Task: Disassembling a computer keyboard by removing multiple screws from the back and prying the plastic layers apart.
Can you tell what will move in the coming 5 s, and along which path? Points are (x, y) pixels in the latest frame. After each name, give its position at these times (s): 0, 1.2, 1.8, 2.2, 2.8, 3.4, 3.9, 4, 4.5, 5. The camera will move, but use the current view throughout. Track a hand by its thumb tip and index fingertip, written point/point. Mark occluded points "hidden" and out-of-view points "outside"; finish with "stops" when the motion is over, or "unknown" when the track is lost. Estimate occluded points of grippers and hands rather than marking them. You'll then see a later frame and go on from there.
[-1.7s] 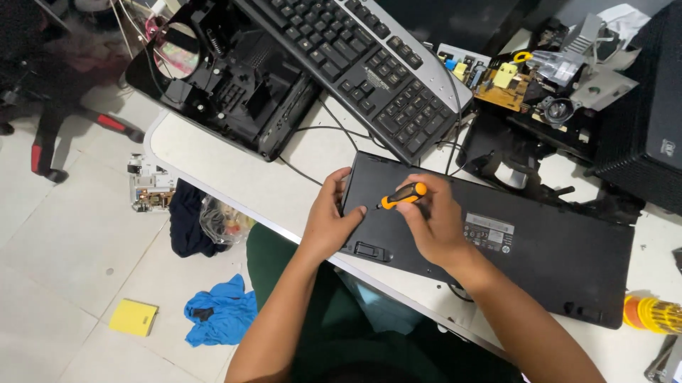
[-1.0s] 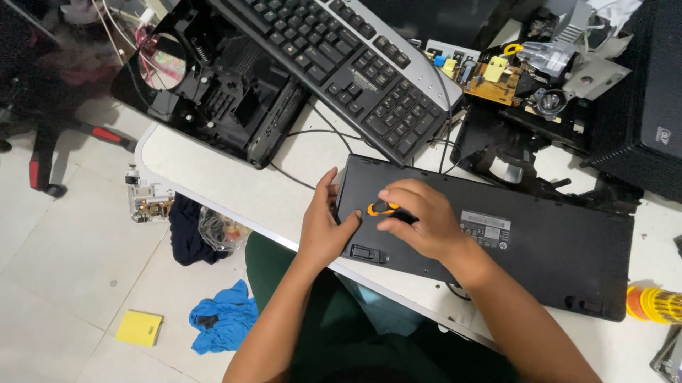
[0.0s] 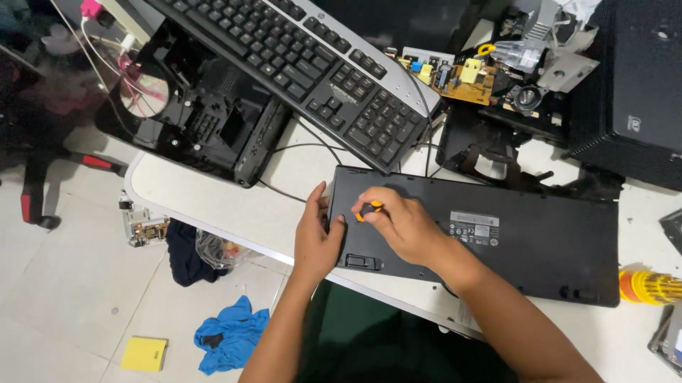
orange and black screwdriver: (370, 210) (383, 199) (370, 202) stops
black keyboard with white label: (471, 233) (487, 229) stops
left hand: (339, 219)/(323, 183) (357, 200)/(347, 173) (347, 203)/(345, 176) stops
right hand: (367, 214)/(362, 198) (375, 206)/(377, 184) (366, 206)/(356, 193) (364, 207)/(359, 192) (368, 204)/(357, 188) (371, 204)/(360, 192) (369, 202)/(352, 199) (369, 201)/(353, 198) (361, 208)/(357, 193) (380, 205)/(372, 209)

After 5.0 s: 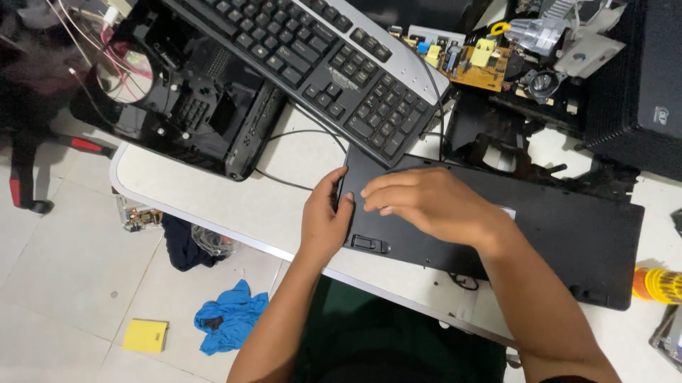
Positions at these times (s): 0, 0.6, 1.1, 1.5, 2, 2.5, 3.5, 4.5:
black keyboard with white label: (488, 226) (496, 232) (494, 229) (492, 226) (492, 222) (494, 223) (495, 242) (497, 239)
left hand: (347, 197)/(343, 170) (349, 198)/(337, 165) (350, 198)/(339, 167) (348, 198)/(341, 168) (348, 198)/(343, 170) (348, 199)/(346, 174) (354, 199)/(356, 184) (373, 208)/(375, 198)
right hand: (382, 205)/(373, 209) (378, 201)/(389, 205) (366, 184)/(389, 202) (367, 187)/(388, 209) (366, 183)/(387, 209) (358, 195)/(383, 209) (359, 199)/(370, 218) (373, 210)/(375, 176)

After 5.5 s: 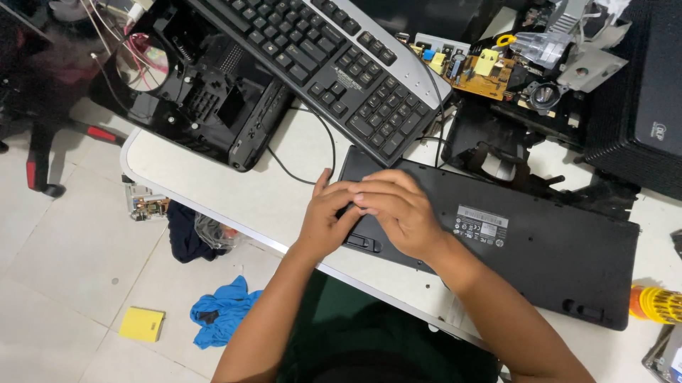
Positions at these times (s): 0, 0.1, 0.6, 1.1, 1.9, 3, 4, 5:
orange and black screwdriver: (360, 204) (358, 207) (365, 203) (368, 198) (375, 196) (515, 189) (531, 201) (349, 223)
left hand: (368, 205)/(371, 194) (370, 208)/(367, 199) (369, 205)/(371, 196) (366, 203)/(370, 194) (366, 202)/(375, 183) (441, 244)/(438, 240) (418, 239)/(413, 235) (348, 248)/(331, 198)
right hand: (365, 205)/(351, 197) (358, 220)/(352, 200) (371, 208)/(359, 193) (369, 207)/(358, 187) (386, 196)/(374, 176) (520, 194)/(547, 168) (539, 206)/(567, 186) (353, 227)/(347, 201)

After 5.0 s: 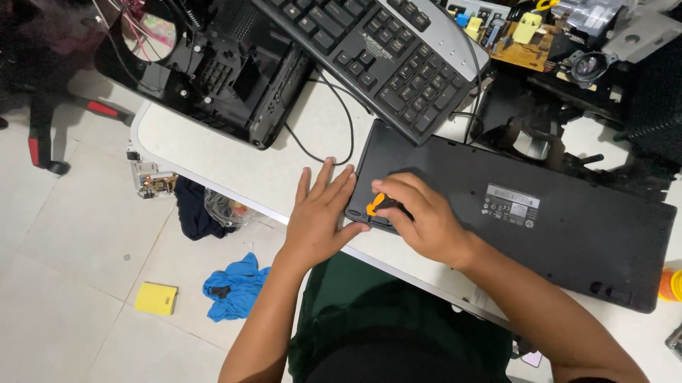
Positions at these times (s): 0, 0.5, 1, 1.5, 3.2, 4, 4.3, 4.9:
orange and black screwdriver: (377, 203) (375, 196) (367, 205) hidden hidden hidden hidden (366, 214)
left hand: (372, 228)/(354, 176) (372, 227)/(355, 176) (371, 227)/(355, 175) (402, 346)/(505, 315) (371, 158)/(381, 154) (375, 167)/(382, 162) (362, 191)/(377, 183) (363, 219)/(366, 215)
right hand: (381, 207)/(376, 179) (376, 199)/(373, 174) (370, 207)/(362, 188) (367, 224)/(359, 210) (351, 233)/(344, 218) (366, 228)/(353, 220) (367, 228)/(354, 227) (355, 233)/(347, 217)

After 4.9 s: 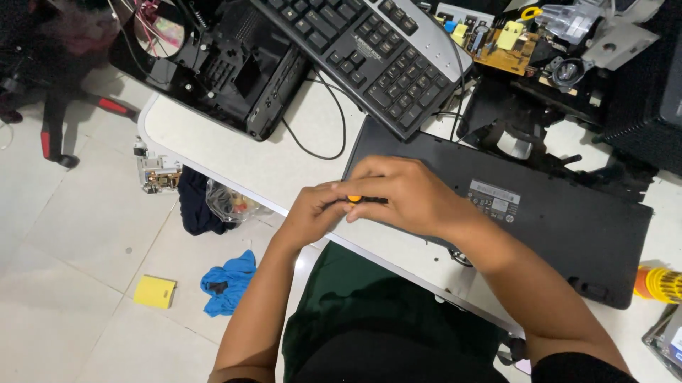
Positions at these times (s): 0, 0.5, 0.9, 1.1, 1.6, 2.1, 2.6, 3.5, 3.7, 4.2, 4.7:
left hand: (354, 206)/(358, 203) (357, 205)/(365, 200) (362, 206)/(366, 197) (364, 206)/(366, 195) (364, 208)/(365, 197) (369, 209)/(371, 198) (367, 214)/(367, 203) (368, 212)/(370, 202) (364, 212)/(368, 200) (363, 210)/(368, 199) (362, 205)/(370, 199)
right hand: (344, 214)/(338, 198) (358, 204)/(349, 203) (361, 206)/(350, 207) (356, 214)/(352, 197) (351, 207)/(342, 199) (383, 160)/(383, 122) (358, 219)/(350, 205) (363, 210)/(358, 198) (363, 211)/(356, 200) (364, 210)/(358, 198) (361, 210)/(363, 195)

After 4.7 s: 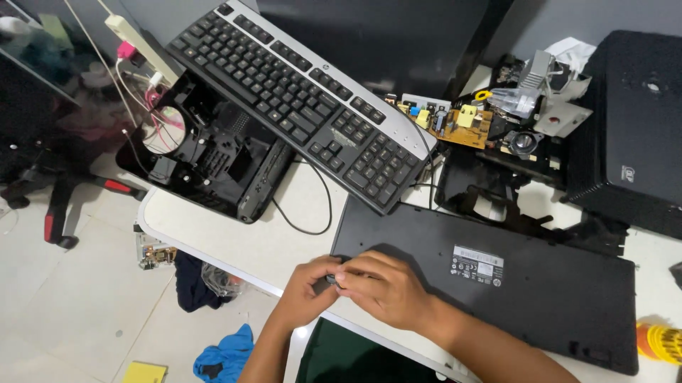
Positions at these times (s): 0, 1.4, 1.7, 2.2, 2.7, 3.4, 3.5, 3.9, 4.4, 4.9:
orange and black screwdriver: (335, 281) (335, 284) (333, 281) (334, 281) (335, 282) (334, 280) (334, 282) (330, 282) (346, 270) (338, 273)
left hand: (342, 280)/(350, 274) (344, 284)/(347, 282) (342, 283)/(346, 277) (344, 282)/(345, 280) (343, 283)/(346, 276) (343, 282)/(347, 273) (344, 282)/(346, 274) (347, 284)/(344, 283) (339, 268)/(351, 259) (334, 265)/(345, 271)
right hand: (340, 287)/(337, 276) (341, 289)/(334, 282) (344, 284)/(333, 278) (345, 281)/(333, 276) (342, 284)/(333, 276) (340, 284)/(333, 273) (338, 289)/(334, 276) (335, 293)/(331, 287) (344, 275)/(336, 262) (338, 274)/(325, 270)

